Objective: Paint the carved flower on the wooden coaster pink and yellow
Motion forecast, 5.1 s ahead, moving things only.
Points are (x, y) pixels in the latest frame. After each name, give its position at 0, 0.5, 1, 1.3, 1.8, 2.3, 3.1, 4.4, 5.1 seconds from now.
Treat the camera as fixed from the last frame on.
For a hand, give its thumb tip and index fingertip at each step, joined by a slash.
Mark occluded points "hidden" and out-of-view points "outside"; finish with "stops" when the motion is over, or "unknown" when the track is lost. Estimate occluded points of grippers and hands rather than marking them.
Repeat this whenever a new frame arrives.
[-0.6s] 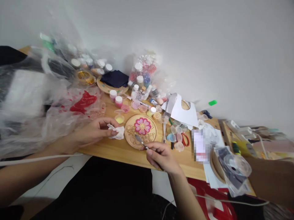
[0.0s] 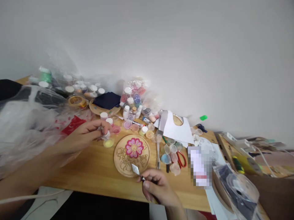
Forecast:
crumpled white tissue: (106, 134) (97, 114) (97, 129) (99, 128) (101, 129) stops
palette knife with dark handle: (144, 180) (149, 179) (147, 183) (145, 184) (145, 190) (149, 184) (154, 162) (153, 138) (163, 131)
small clear lidded cup of yellow paint: (109, 143) (109, 143) (109, 143) (109, 143) (109, 143) (110, 142) (110, 144) (133, 134) (139, 124)
left hand: (107, 132)/(103, 135) (100, 112)/(98, 116) (98, 129)/(100, 129) (100, 127)/(101, 125) (95, 128)/(99, 126) (114, 147)/(108, 131) (91, 164)/(91, 150) (137, 138)/(137, 133) (148, 129)/(145, 124)
right hand: (143, 185)/(139, 182) (149, 182)/(142, 183) (146, 185)/(140, 187) (143, 185)/(138, 188) (143, 191)/(138, 194) (151, 179)/(149, 179) (150, 163)/(144, 161) (144, 139)/(142, 137) (152, 127)/(148, 125)

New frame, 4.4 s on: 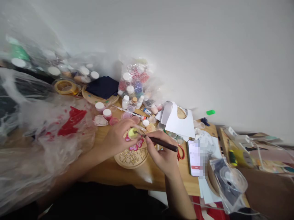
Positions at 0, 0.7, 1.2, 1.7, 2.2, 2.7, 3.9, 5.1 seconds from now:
palette knife with dark handle: (155, 140) (170, 139) (179, 148) (178, 159) (181, 164) (180, 165) (174, 163) (169, 168)
small clear lidded cup of yellow paint: (133, 133) (140, 125) (134, 125) (135, 130) (135, 134) (135, 131) stops
left hand: (138, 135)/(137, 130) (150, 129)/(147, 123) (146, 129)/(148, 128) (145, 133)/(146, 133) (145, 139)/(150, 135) (146, 135)/(146, 135) (145, 136)/(147, 132) (144, 135)/(145, 133)
right hand: (145, 140)/(143, 139) (156, 132)/(151, 131) (166, 137)/(154, 133) (164, 143)/(152, 144) (162, 148)/(148, 143) (162, 149)/(151, 147) (157, 145)/(148, 147) (154, 149)/(143, 150)

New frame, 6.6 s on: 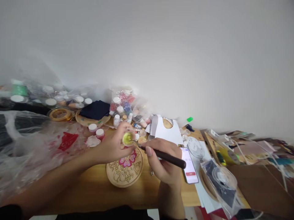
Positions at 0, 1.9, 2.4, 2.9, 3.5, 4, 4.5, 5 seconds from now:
palette knife with dark handle: (158, 155) hidden (177, 170) (174, 168) (180, 169) (169, 176) (167, 184) (176, 182)
small clear lidded cup of yellow paint: (128, 139) (136, 146) (137, 148) (139, 146) (139, 147) (140, 149) (141, 150) (142, 153)
left hand: (135, 145)/(132, 132) (144, 147)/(141, 138) (145, 149)/(142, 139) (146, 151)/(144, 137) (144, 151)/(143, 139) (145, 152)/(142, 142) (147, 155)/(146, 144) (148, 155)/(149, 147)

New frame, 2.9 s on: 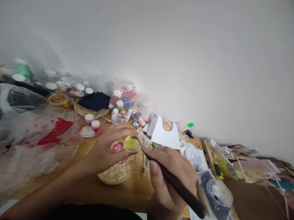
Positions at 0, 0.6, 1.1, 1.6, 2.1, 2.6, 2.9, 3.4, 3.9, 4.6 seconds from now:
palette knife with dark handle: (166, 174) (172, 176) (158, 183) (155, 191) (165, 190) (166, 186) (165, 181) (168, 180) (168, 183) (166, 184)
small clear lidded cup of yellow paint: (131, 144) (132, 145) (132, 147) (133, 148) (134, 152) (133, 150) (132, 148) (133, 149) stops
left hand: (138, 150)/(139, 135) (136, 149)/(138, 136) (138, 151)/(136, 139) (139, 154)/(139, 143) (140, 155)/(143, 146) (140, 153)/(142, 143) (139, 151)/(142, 140) (140, 154)/(142, 141) (140, 156)/(144, 144) (141, 156)/(144, 144)
right hand: (152, 161)/(143, 157) (160, 160)/(148, 156) (143, 164)/(136, 161) (147, 175)/(132, 177) (159, 172)/(145, 173) (159, 166)/(145, 170) (157, 163)/(144, 165) (161, 163)/(147, 164) (159, 163)/(147, 168) (158, 164)/(146, 170)

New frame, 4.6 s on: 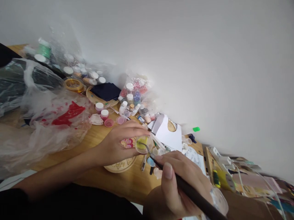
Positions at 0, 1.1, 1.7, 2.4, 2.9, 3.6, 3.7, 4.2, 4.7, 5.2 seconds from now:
palette knife with dark handle: (178, 180) (169, 185) (164, 184) (163, 182) (163, 182) (172, 175) (174, 174) (170, 168) (189, 172) (151, 177)
small clear lidded cup of yellow paint: (143, 144) (141, 140) (139, 136) (139, 136) (139, 135) (139, 137) (139, 137) (139, 136) (136, 120) (134, 112)
left hand: (150, 150)/(153, 139) (147, 145)/(152, 136) (146, 143)/(148, 132) (145, 138)/(148, 131) (145, 138)/(147, 130) (145, 140)/(149, 131) (145, 141)/(149, 131) (143, 138)/(147, 130) (141, 127)/(145, 114) (135, 112)/(142, 105)
right hand: (170, 159)/(158, 164) (165, 173)/(152, 170) (158, 170)/(146, 164) (153, 167)/(141, 163) (159, 167)/(145, 162) (162, 157)/(151, 156) (162, 157)/(152, 155) (158, 153)/(148, 151) (183, 159)/(166, 153) (145, 137)/(135, 135)

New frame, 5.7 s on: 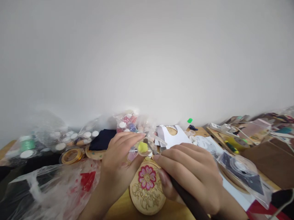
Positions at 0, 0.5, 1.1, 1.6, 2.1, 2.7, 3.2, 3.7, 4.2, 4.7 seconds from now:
palette knife with dark handle: (174, 183) (179, 184) (181, 183) (178, 186) (181, 187) (180, 186) (178, 188) (179, 188) (180, 186) (180, 184)
small clear lidded cup of yellow paint: (143, 147) (146, 149) (146, 151) (148, 150) stops
left hand: (145, 147)/(145, 139) (146, 148)/(147, 141) (150, 150)/(148, 142) (149, 150)/(150, 142) (149, 150)/(149, 143) (150, 152)/(150, 143) stops
right hand: (160, 168)/(154, 167) (163, 172)/(158, 169) (171, 166)/(165, 170) (166, 172)/(159, 171) (169, 168)/(162, 169) (168, 171)/(162, 171) (170, 170)/(163, 172) (168, 170)/(160, 171) unknown

